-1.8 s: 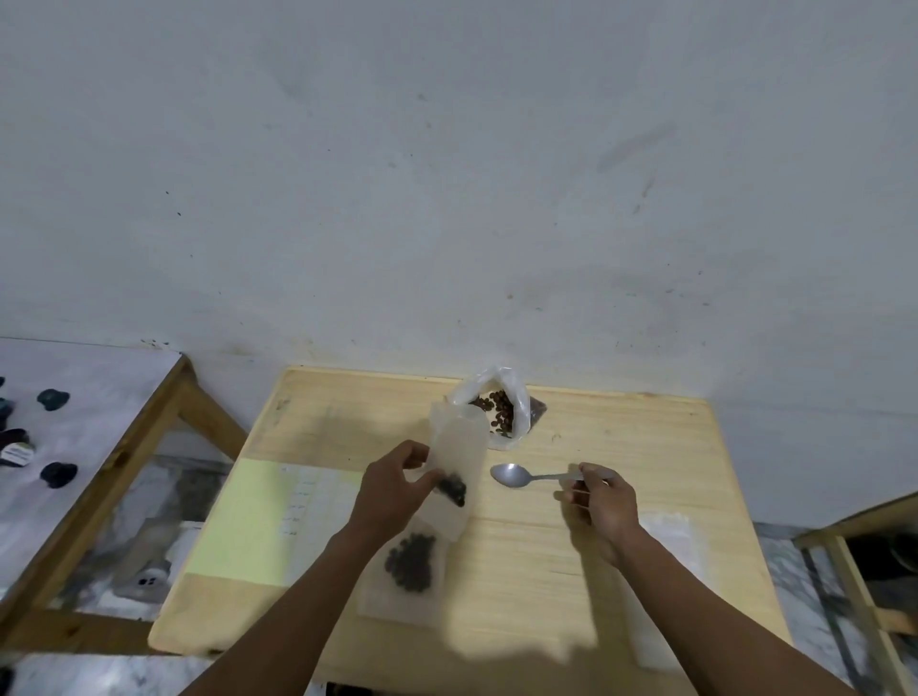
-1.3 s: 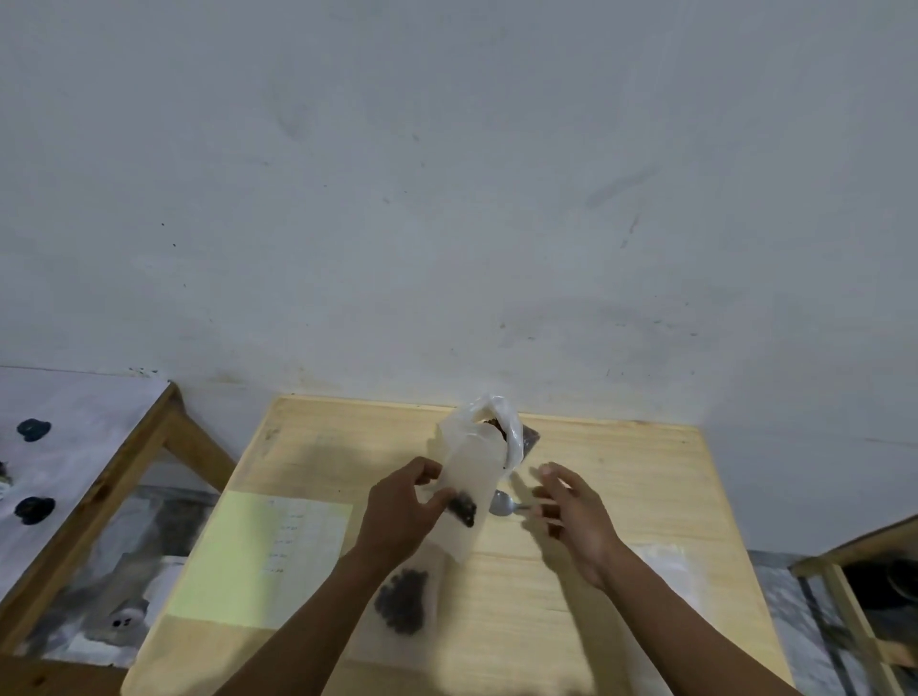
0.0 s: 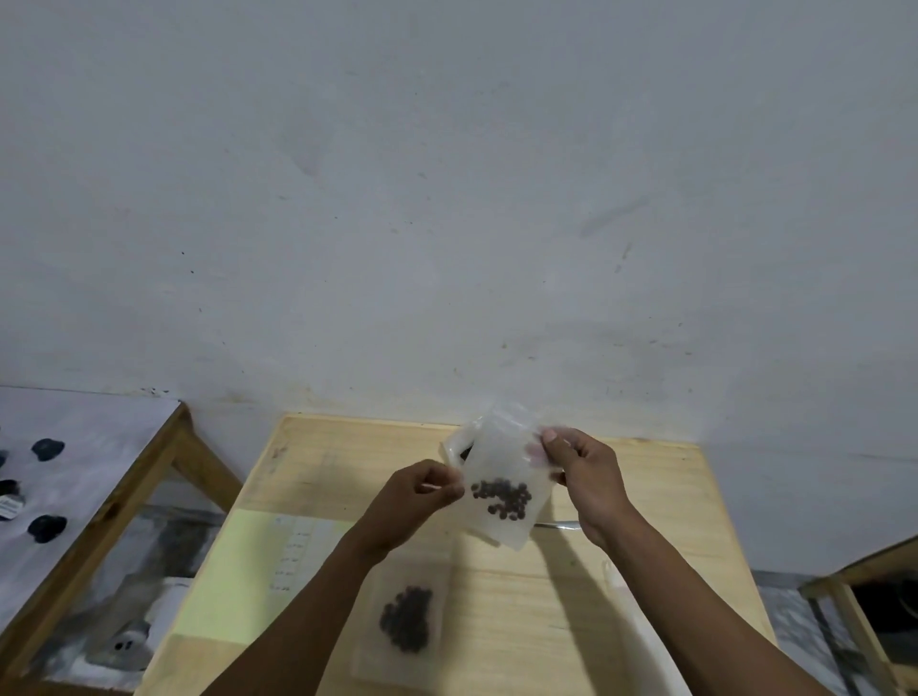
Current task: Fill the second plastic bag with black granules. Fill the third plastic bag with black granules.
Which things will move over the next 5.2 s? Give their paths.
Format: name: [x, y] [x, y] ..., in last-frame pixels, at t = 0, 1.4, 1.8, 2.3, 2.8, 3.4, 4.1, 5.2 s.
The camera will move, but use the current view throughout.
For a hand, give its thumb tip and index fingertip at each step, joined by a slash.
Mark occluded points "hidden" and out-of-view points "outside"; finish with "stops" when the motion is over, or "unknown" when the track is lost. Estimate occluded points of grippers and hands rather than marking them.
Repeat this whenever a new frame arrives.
clear zip plastic bag: [505, 482] [401, 530] [395, 563] [399, 602] [405, 610] stops
clear zip plastic bag: [634, 624] [634, 624] [634, 624] [634, 624] [634, 624] [658, 633] [513, 497] [417, 486]
left hand: [464, 486]/[462, 484] [375, 488]/[361, 500] [370, 550]/[373, 536] [381, 591]/[375, 563] [446, 547]/[455, 529] [625, 620]/[608, 591] [504, 466]/[510, 466] [441, 463]/[439, 472]
right hand: [544, 435]/[533, 435] [428, 494]/[450, 508] [438, 501]/[442, 510] [411, 603]/[427, 599] [557, 581]/[564, 552] [681, 636]/[702, 619] [521, 513]/[518, 484] [440, 471]/[446, 490]

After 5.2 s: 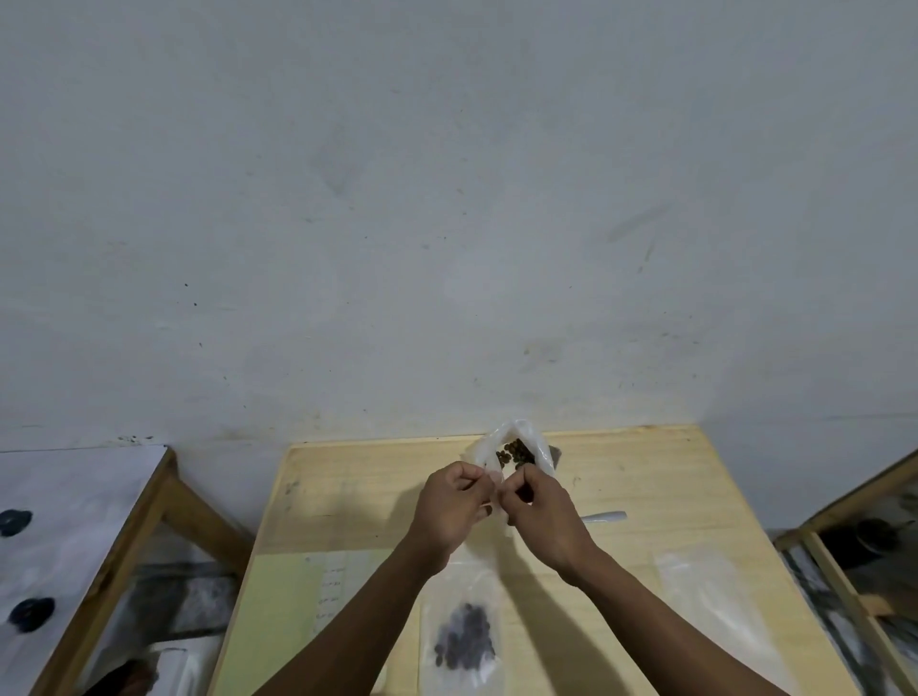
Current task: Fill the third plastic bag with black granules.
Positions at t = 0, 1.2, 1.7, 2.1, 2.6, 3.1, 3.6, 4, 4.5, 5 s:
metal spoon: [591, 518] [591, 518] [591, 518] [591, 518] [565, 521] [561, 517] [547, 455] [550, 446] [547, 457] [565, 468]
clear zip plastic bag: [495, 502] [498, 476] [495, 472] [506, 479] [476, 504] [453, 512] [508, 509] [527, 492] [531, 487] [514, 482]
left hand: [495, 475]/[493, 485] [488, 492]/[479, 441] [488, 497]/[466, 444] [493, 521]/[475, 475] [475, 524]/[451, 496] [446, 540]/[422, 509] [489, 536]/[482, 495] [506, 515]/[504, 476] [511, 510]/[509, 474] [495, 508]/[490, 469]
right hand: [497, 484]/[505, 501] [536, 465]/[534, 471] [536, 466]/[512, 458] [538, 471]/[525, 469] [599, 531]/[590, 514] [596, 520]/[590, 521] [568, 446]/[554, 436] [548, 457]/[545, 458] [572, 463]/[555, 462] [595, 468]/[578, 470]

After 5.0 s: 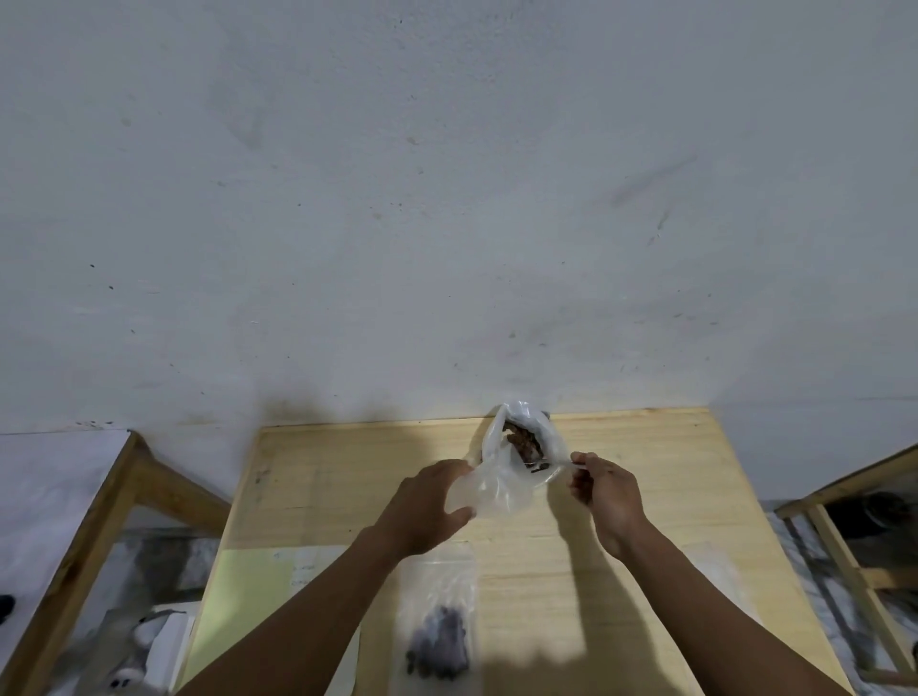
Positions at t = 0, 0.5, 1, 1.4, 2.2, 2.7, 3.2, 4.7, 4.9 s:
metal spoon: [554, 462] [555, 449] [551, 434] [552, 455] [549, 457] [546, 458] [564, 452] [564, 490] [585, 477]
clear zip plastic bag: [492, 487] [474, 467] [474, 466] [519, 503] [523, 484] [502, 480] [470, 469] stops
left hand: [474, 508]/[470, 463] [457, 489]/[449, 450] [454, 493]/[447, 460] [495, 523]/[499, 477] [491, 491]/[501, 454] [475, 496]/[485, 457] [454, 504]/[441, 466] [456, 507]/[442, 472] [454, 510]/[433, 477]
right hand: [587, 463]/[568, 464] [606, 434]/[578, 440] [598, 423]/[571, 421] [568, 472]/[548, 455] [566, 480]/[540, 479] [564, 461]/[544, 460] [609, 455]/[582, 454] [604, 457]/[578, 460] [643, 454]/[611, 457]

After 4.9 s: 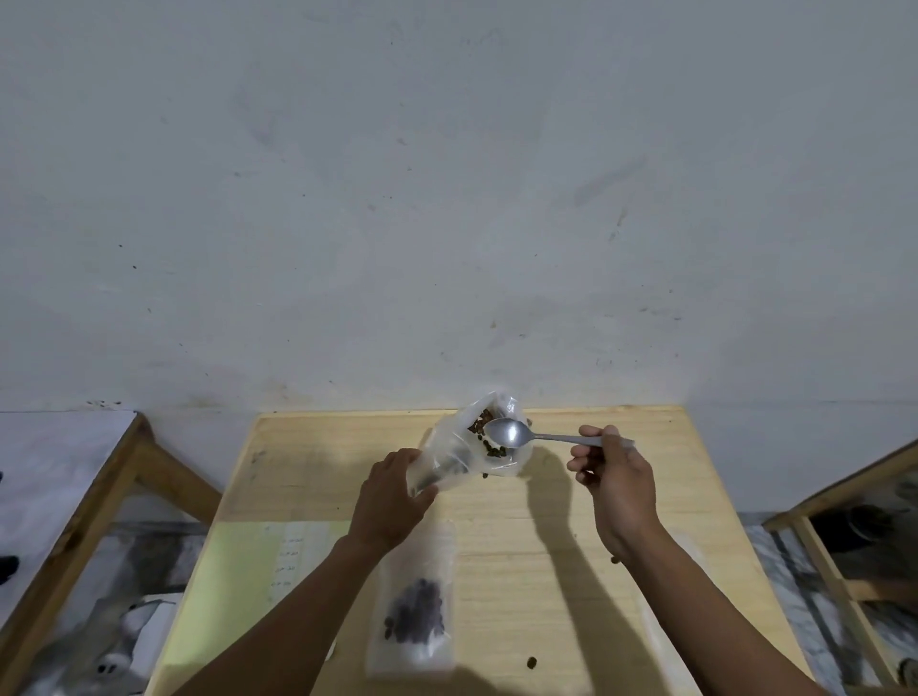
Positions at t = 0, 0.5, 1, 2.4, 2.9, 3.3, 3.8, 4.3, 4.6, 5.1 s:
metal spoon: [545, 436] [535, 518] [527, 523] stops
clear zip plastic bag: [449, 456] [430, 478] [433, 467] [430, 488] [400, 484] [392, 480] [383, 499] [402, 589] [408, 592] [426, 611]
left hand: [435, 487]/[418, 457] [441, 505]/[411, 482] [451, 491]/[413, 466] [419, 437]/[413, 442] [414, 437]/[395, 449] [397, 431]/[379, 446] [363, 438]/[369, 451] [394, 594]/[388, 568] [401, 617]/[388, 574] [435, 539]/[434, 518]
right hand: [608, 431]/[579, 434] [585, 507]/[562, 516] [544, 492]/[544, 487] [474, 440]/[474, 455] [435, 438]/[438, 440] [421, 431]/[436, 436] [411, 466]/[423, 458] [435, 589]/[444, 542] [423, 627]/[437, 575] [544, 554]/[551, 522]

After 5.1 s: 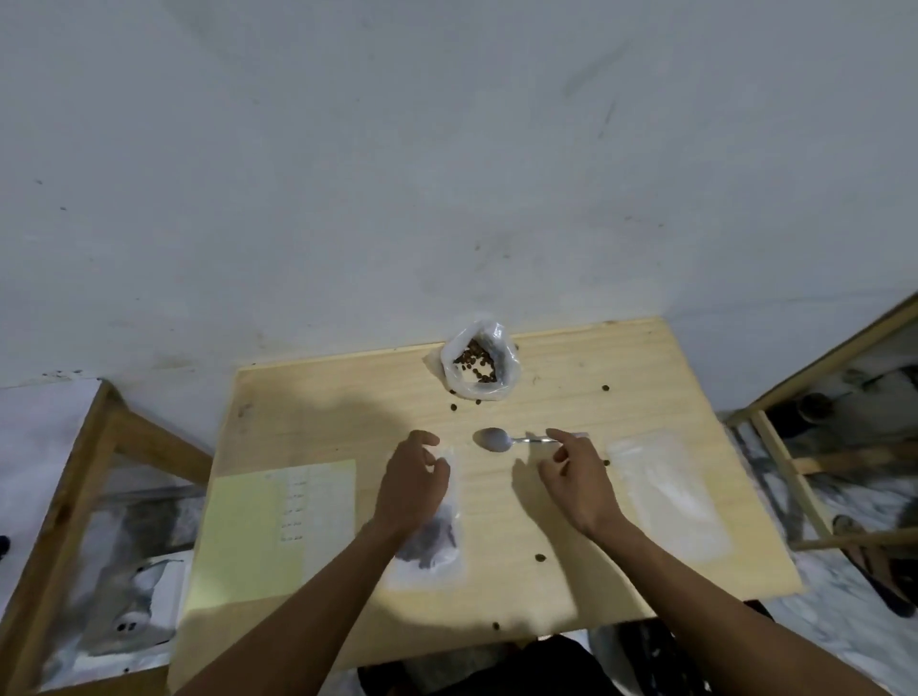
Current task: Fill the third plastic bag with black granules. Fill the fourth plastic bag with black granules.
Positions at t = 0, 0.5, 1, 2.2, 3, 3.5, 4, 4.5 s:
clear zip plastic bag: [668, 497] [705, 481] [723, 483] [631, 369] [639, 383] [696, 411] [646, 394] [553, 383]
left hand: [440, 463]/[437, 444] [623, 491]/[613, 483] [634, 488]/[639, 481] [514, 365]/[517, 370] [506, 399]/[500, 390] [515, 404]/[518, 389] [549, 442]/[510, 367] [475, 431]/[444, 379]
right hand: [544, 463]/[548, 435] [676, 494]/[689, 475] [667, 505]/[680, 482] [524, 377]/[525, 377] [552, 379]/[553, 392] [557, 374]/[567, 384] [562, 372]/[571, 377] [542, 403]/[541, 412]

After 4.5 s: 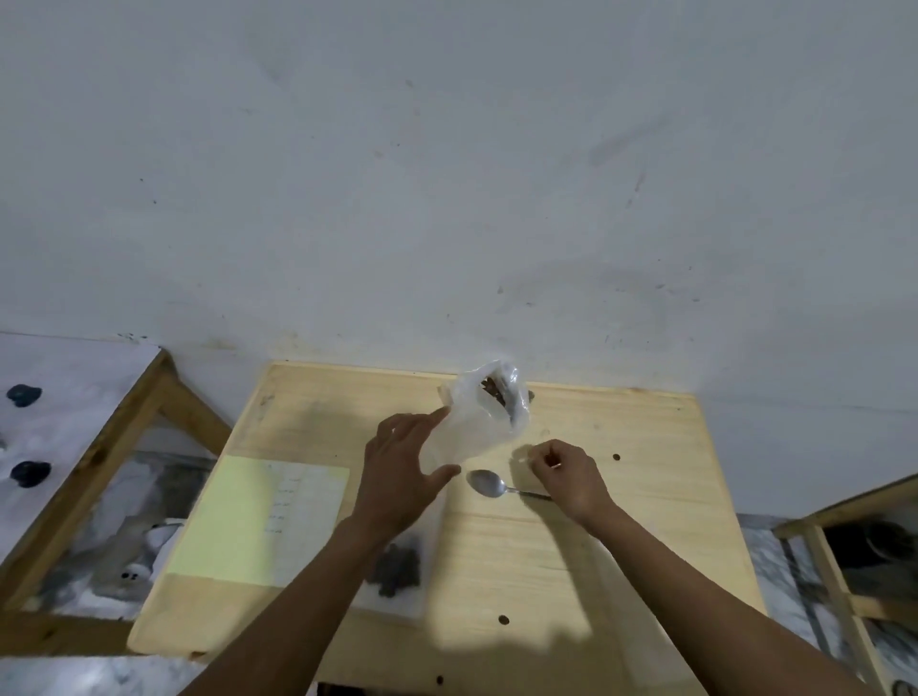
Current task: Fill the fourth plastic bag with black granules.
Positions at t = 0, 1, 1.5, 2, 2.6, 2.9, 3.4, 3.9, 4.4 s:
metal spoon: [516, 491] [512, 407] [521, 397] [508, 405] [516, 412] [516, 409] [543, 389] [507, 385] [541, 387]
clear zip plastic bag: [466, 428] [416, 424] [437, 422] [465, 434] [491, 443] [476, 422] [458, 424] [456, 419] [476, 417]
left hand: [458, 468]/[440, 410] [424, 455]/[395, 409] [442, 452]/[418, 410] [465, 469]/[447, 419] [471, 473]/[480, 419] [453, 446]/[462, 400] [450, 455]/[440, 406] [452, 445]/[438, 397] [463, 450]/[457, 401]
right hand: [536, 457]/[535, 466] [539, 416]/[524, 404] [534, 406]/[523, 397] [537, 410]/[520, 417] [531, 416]/[515, 433] [541, 415]/[527, 414] [592, 377]/[566, 390] [543, 369]/[524, 385] [576, 392]/[558, 392]

